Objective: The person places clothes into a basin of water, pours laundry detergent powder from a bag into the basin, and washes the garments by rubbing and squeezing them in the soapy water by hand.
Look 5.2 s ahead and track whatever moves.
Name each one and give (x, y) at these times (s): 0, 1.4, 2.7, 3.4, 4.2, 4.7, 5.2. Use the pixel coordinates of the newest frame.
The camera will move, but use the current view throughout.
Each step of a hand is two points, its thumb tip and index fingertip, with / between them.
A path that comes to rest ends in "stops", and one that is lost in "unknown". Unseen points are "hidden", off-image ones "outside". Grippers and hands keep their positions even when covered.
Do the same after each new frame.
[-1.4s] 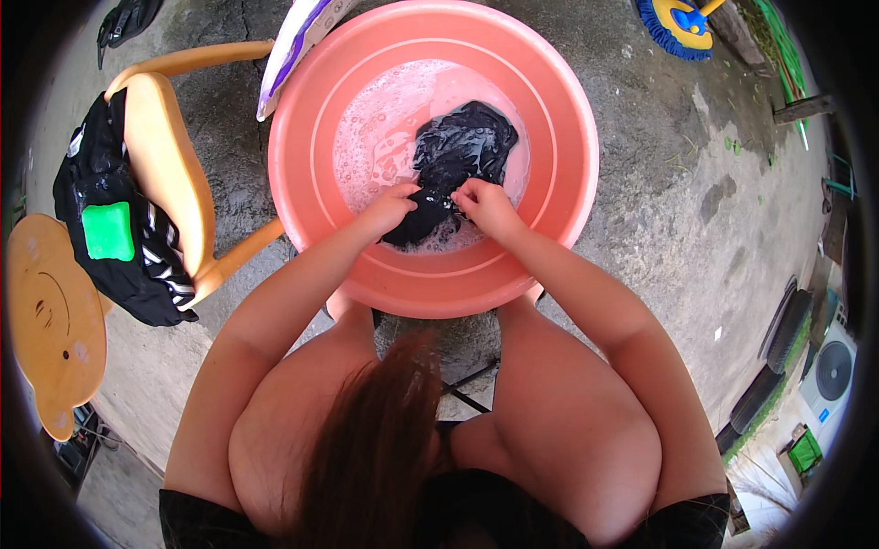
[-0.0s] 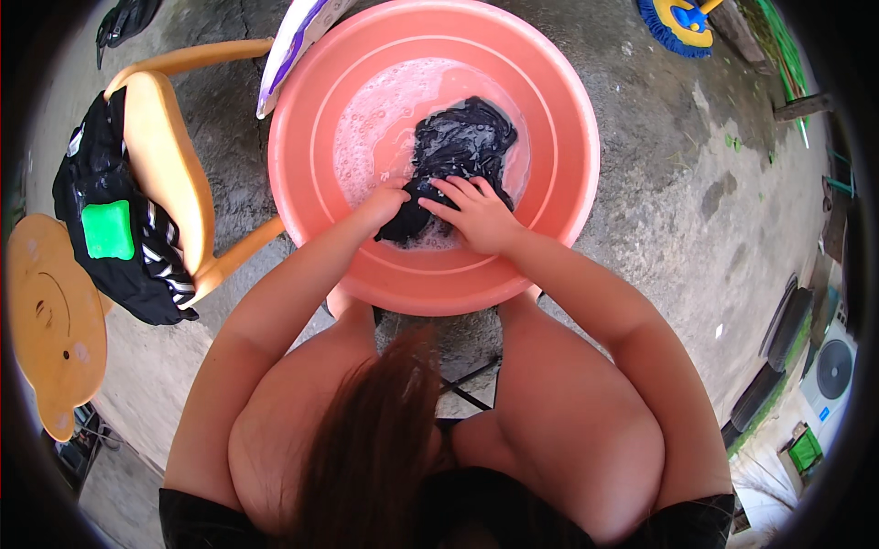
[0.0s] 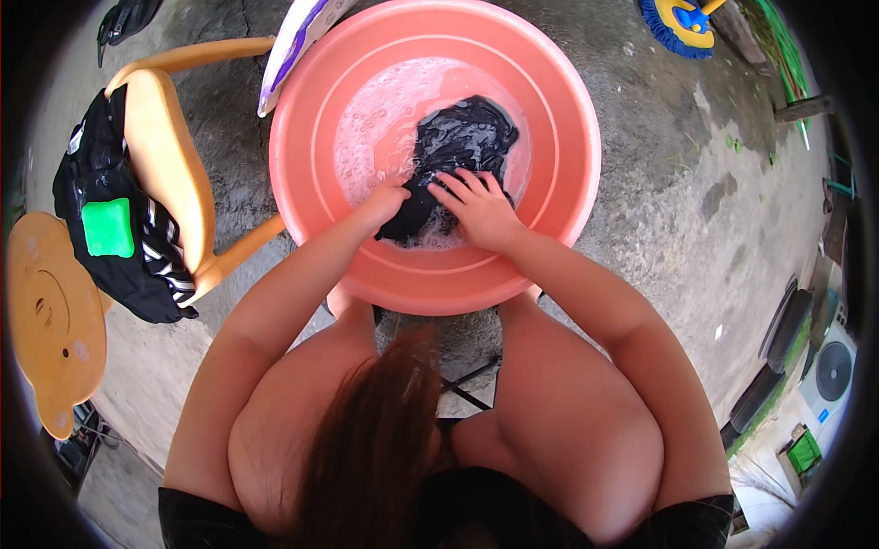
black wet garment: (453, 161) (445, 156) (433, 207) (419, 200) (428, 128) (447, 153) (451, 166)
left hand: (408, 195)/(418, 190) (400, 187)/(404, 179) (395, 161)/(428, 179) (400, 146)/(425, 137) (390, 125)/(396, 104) (411, 194)/(394, 199) (423, 222)/(429, 183)
right hand: (461, 221)/(440, 189) (479, 192)/(470, 157) (424, 167)/(416, 189) (384, 205)/(399, 181) (507, 107)/(507, 115) (473, 204)/(470, 192) (476, 188)/(478, 146)

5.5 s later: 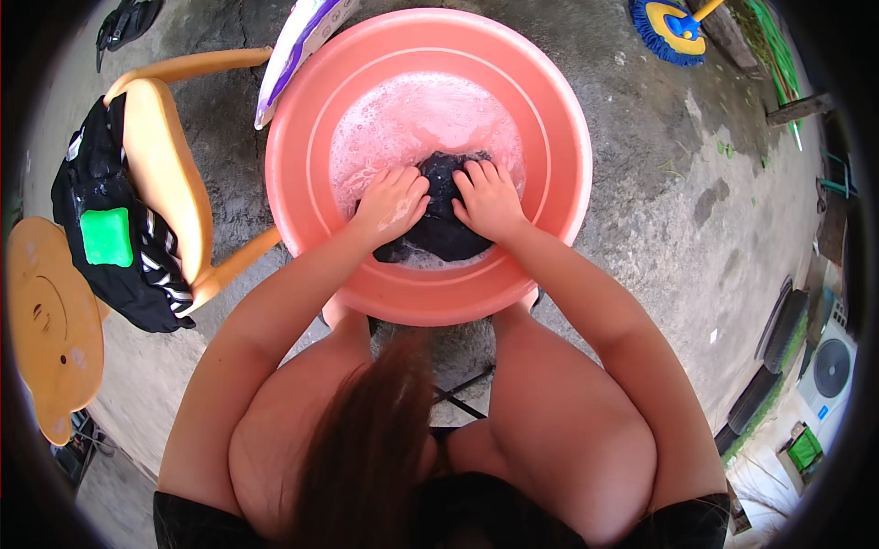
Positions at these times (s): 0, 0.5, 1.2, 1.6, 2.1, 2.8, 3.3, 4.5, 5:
black wet garment: (441, 206) (439, 202) (433, 215) (450, 200) (430, 185) (433, 180) (459, 169) (436, 200) (432, 195)
left hand: (418, 210)/(418, 191) (413, 214)/(406, 167) (431, 154)/(450, 160) (436, 156)/(459, 161) (378, 132)/(382, 135) (416, 214)/(414, 189) (419, 147)/(447, 160) (420, 217)/(408, 180) (417, 152)/(452, 165)
right hand: (453, 204)/(454, 174) (461, 213)/(468, 162) (419, 157)/(435, 157) (436, 137)/(449, 154) (466, 131)/(476, 126) (461, 207)/(453, 183) (414, 174)/(434, 173) (459, 215)/(454, 184) (472, 191)/(436, 154)

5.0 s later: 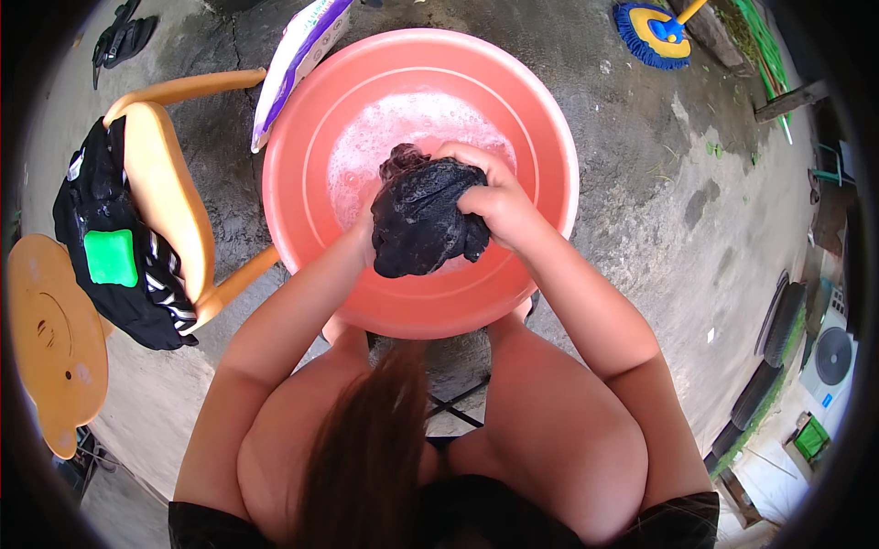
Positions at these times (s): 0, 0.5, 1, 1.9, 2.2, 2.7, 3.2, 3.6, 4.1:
black wet garment: (424, 211) (415, 187) (426, 202) (414, 174) (418, 177) (426, 185) (418, 191) (431, 182) (409, 186)
left hand: (409, 170)/(443, 181) (413, 153)/(447, 146) (425, 161)/(447, 176) (371, 163)/(347, 128) (392, 237)/(402, 177) (363, 172)/(367, 179) (370, 177)/(361, 161) (405, 217)/(405, 184) (406, 155)/(420, 153)
right hand: (462, 208)/(426, 173) (397, 232)/(377, 166) (402, 180)/(421, 178) (485, 187)/(477, 158) (482, 234)/(450, 186) (491, 171)/(484, 172) (485, 178)/(480, 150) (478, 203)/(471, 185) (417, 208)/(430, 178)

